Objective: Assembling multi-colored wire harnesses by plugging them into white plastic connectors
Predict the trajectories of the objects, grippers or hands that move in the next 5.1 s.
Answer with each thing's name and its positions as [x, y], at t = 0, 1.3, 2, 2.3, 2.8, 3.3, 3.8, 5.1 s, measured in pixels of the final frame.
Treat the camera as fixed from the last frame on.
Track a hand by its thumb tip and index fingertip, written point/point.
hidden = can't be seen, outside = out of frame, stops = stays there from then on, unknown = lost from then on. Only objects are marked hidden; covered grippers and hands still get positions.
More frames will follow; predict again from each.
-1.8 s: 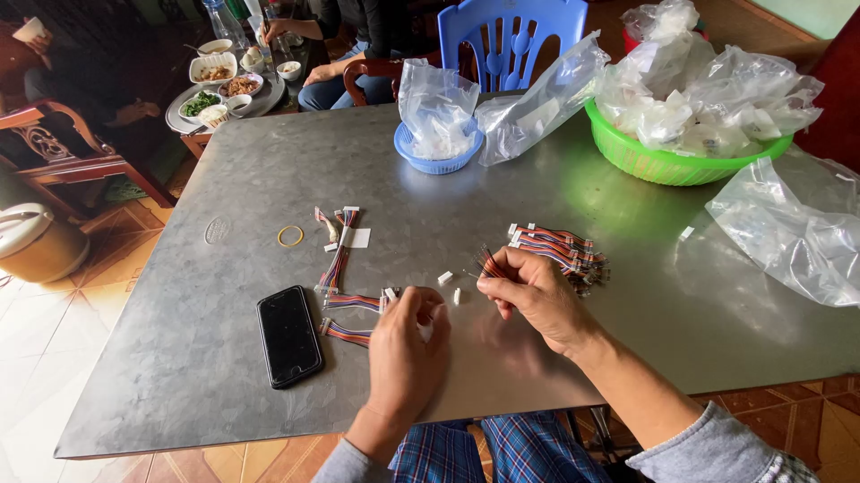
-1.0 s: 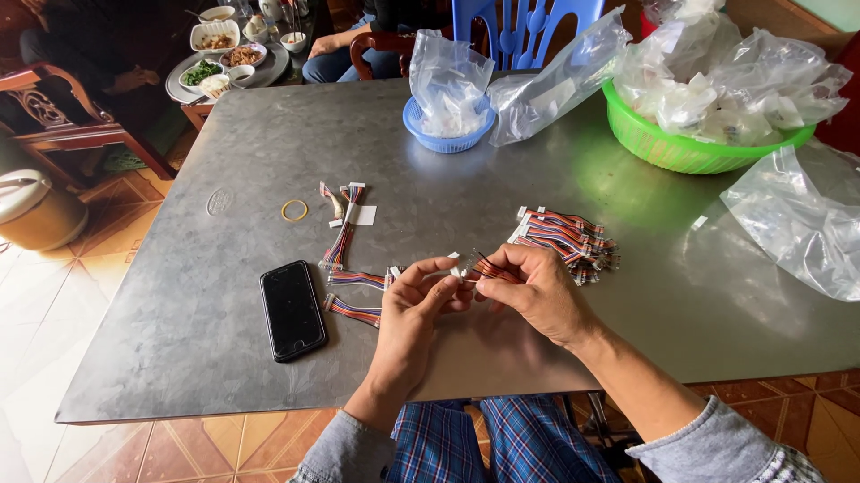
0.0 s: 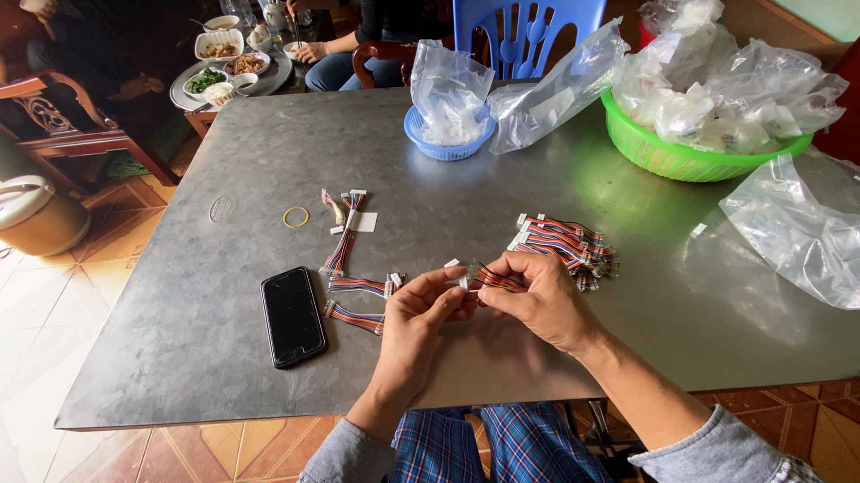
left hand: [464, 290]/[465, 269] [466, 297]/[465, 277] [465, 296]/[466, 273] [465, 297]/[466, 274] [467, 288]/[469, 282] [467, 287]/[467, 286] [465, 300]/[464, 277] [465, 288]/[469, 284]

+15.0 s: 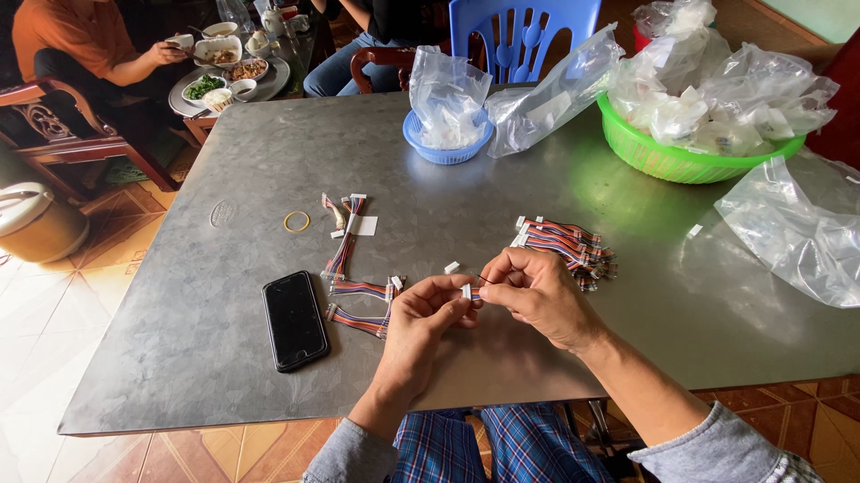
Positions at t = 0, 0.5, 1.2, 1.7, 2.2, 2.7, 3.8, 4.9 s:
multi-colored wire harness: [478, 293] [478, 293] [480, 293] [480, 295] [480, 294] [534, 254] hidden hidden
white plastic connector: [466, 291] [466, 293] [467, 293] [469, 291] [469, 291] [507, 249] hidden hidden
multi-colored wire harness: [357, 288] [357, 288] [357, 288] [357, 288] [357, 288] [357, 288] [374, 256] [471, 268]
left hand: [468, 302]/[471, 280] [469, 302]/[473, 282] [468, 300]/[472, 283] [469, 301]/[472, 279] [469, 300]/[472, 278] [539, 370]/[504, 370] [525, 348]/[498, 354] [469, 291]/[473, 295]
right hand: [481, 295]/[490, 294] [478, 295]/[484, 289] [484, 293]/[490, 292] [484, 294]/[491, 292] [475, 297]/[481, 301] [518, 254]/[524, 247] [389, 270]/[385, 268] [472, 269]/[476, 283]

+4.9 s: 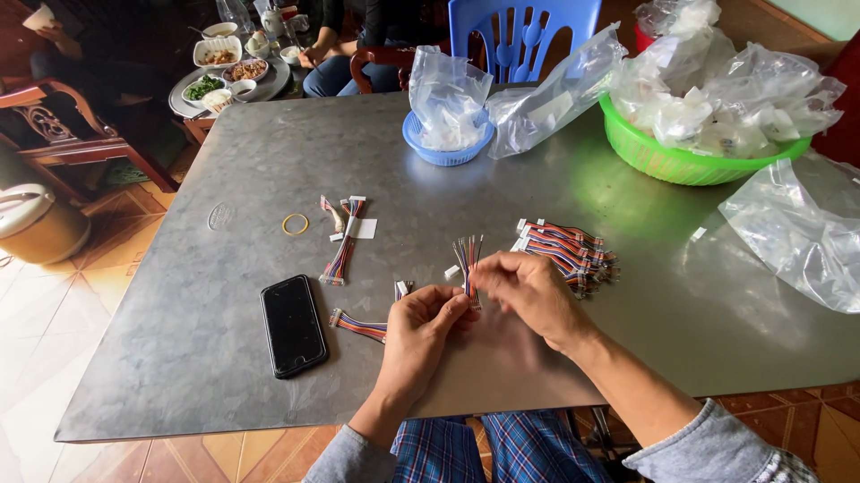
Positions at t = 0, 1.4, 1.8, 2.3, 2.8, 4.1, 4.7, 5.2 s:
multi-colored wire harness: [469, 271] [508, 261] [500, 264] [491, 276] stops
left hand: [467, 295]/[472, 299] [469, 317]/[468, 284] [467, 307]/[467, 304] [446, 285]/[451, 277] [454, 291]/[458, 271] [462, 301]/[459, 282] [464, 291]/[463, 288] [468, 296]/[467, 290]
right hand: [470, 273]/[475, 287] [490, 256]/[492, 267] [486, 281]/[491, 284] [474, 292]/[476, 289] [477, 296]/[477, 291] [470, 301]/[473, 298] stops

